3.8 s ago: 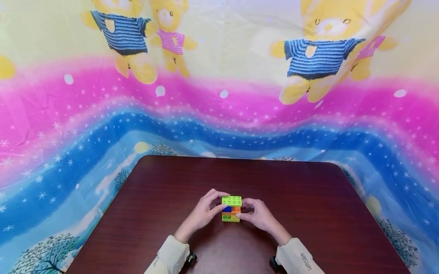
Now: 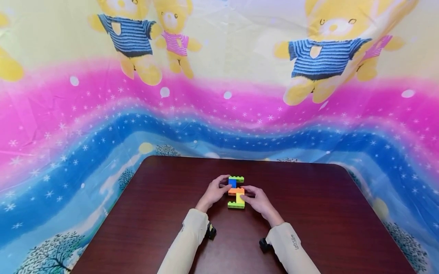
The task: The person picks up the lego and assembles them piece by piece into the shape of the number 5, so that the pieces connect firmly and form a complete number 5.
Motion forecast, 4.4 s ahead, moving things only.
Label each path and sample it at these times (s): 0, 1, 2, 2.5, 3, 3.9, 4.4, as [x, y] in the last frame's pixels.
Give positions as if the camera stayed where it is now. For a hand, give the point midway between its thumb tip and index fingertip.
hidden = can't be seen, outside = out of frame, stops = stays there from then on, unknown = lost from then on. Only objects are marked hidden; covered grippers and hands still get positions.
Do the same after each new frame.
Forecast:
left hand: [233, 181] [233, 185] [233, 185] [233, 186] [233, 185] [199, 186] [182, 171]
right hand: [242, 192] [244, 195] [243, 195] [243, 195] [244, 195] [278, 196] [302, 180]

